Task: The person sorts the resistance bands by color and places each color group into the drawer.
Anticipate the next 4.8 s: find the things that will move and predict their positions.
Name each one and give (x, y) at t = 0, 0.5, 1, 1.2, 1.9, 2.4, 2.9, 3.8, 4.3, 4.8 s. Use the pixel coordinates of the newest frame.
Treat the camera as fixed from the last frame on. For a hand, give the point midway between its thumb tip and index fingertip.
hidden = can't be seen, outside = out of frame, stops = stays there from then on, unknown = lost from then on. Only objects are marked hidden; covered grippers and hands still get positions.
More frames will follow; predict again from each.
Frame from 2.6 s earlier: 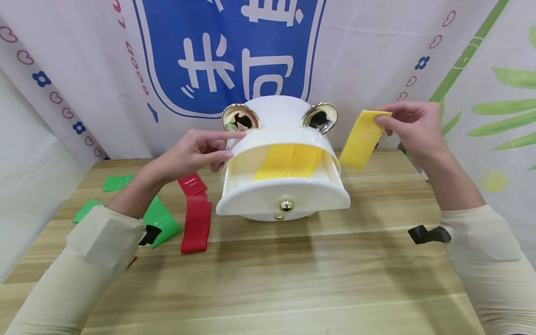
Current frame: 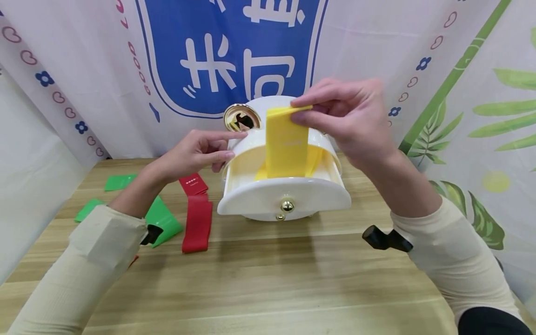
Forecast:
yellow resistance band: (287, 142) (268, 156) (268, 163) (267, 164) (270, 162) (270, 162) (270, 162) hidden hidden hidden
white arched drawer with gold knob: (285, 193) (285, 193) (285, 193) (285, 193) (285, 193) (284, 193) (283, 189) (280, 167) stops
right hand: (287, 114) (259, 133) (262, 146) (259, 150) (270, 147) (279, 212) (277, 206) (274, 175) (277, 171) (311, 140)

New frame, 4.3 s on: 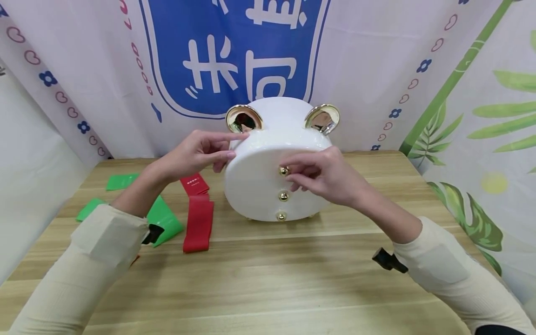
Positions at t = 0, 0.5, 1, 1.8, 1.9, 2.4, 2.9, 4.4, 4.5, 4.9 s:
white rectangular drawer with gold knob: (282, 196) (282, 196) (282, 196) (282, 196) (282, 196) (282, 196) (284, 196) (286, 210) (286, 212) (285, 216)
left hand: (234, 148) (234, 148) (234, 148) (245, 174) (249, 179) (269, 198) (279, 201) (284, 226) (284, 228) (283, 233)
right hand: (278, 172) (312, 141) stops

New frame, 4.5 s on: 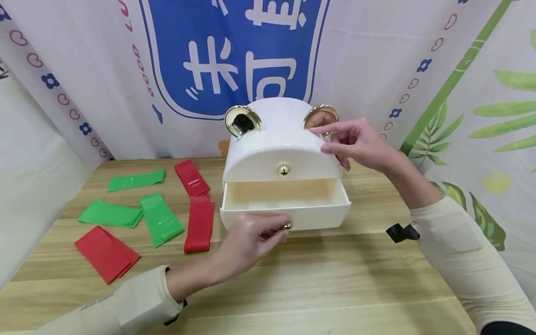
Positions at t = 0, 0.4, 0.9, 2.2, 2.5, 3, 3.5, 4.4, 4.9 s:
left hand: (284, 228) (283, 233) (283, 240) (205, 170) (200, 189) (201, 201) (199, 205) (195, 203) (193, 197)

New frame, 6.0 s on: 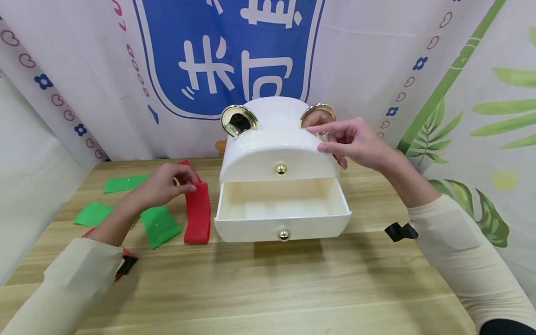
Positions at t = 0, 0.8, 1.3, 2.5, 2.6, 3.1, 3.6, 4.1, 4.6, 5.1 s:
red resistance band: (198, 213) (200, 180) (197, 168) (267, 199) (267, 201) (264, 203) stops
left hand: (191, 188) (184, 153) (178, 129) (261, 184) (262, 187) (262, 190) (258, 191) (224, 164) (188, 161) (196, 190)

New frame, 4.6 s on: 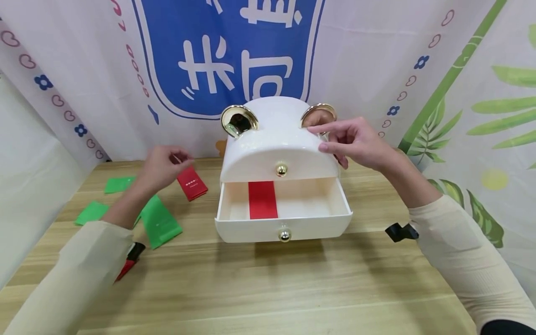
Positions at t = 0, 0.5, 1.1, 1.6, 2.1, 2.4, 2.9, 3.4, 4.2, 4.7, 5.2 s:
red resistance band: (191, 182) (191, 182) (192, 178) (195, 176) (191, 173) (196, 172) (200, 169) (199, 166) (199, 164) (222, 168) (272, 176)
left hand: (188, 161) (196, 190) (192, 193) (189, 178) (182, 158) (182, 152) (187, 144) (185, 138) (188, 132) (206, 126) (263, 142)

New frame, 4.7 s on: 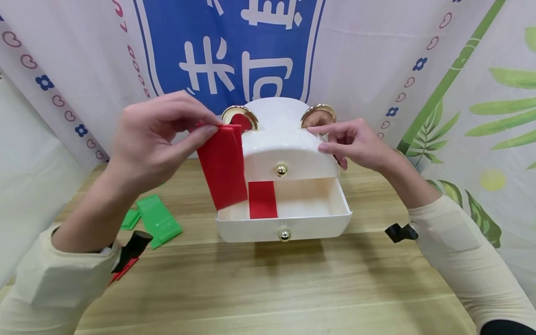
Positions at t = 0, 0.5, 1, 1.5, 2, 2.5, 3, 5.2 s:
red resistance band: (224, 167) (272, 175) (300, 194) (295, 198) (290, 204) (288, 199) stops
red resistance band: (122, 270) (122, 270) (122, 270) (122, 270) (122, 270) (122, 270) (122, 270) (105, 250)
left hand: (208, 126) (264, 142) (296, 170) (296, 179) (293, 187) (255, 180) (172, 174) (87, 222)

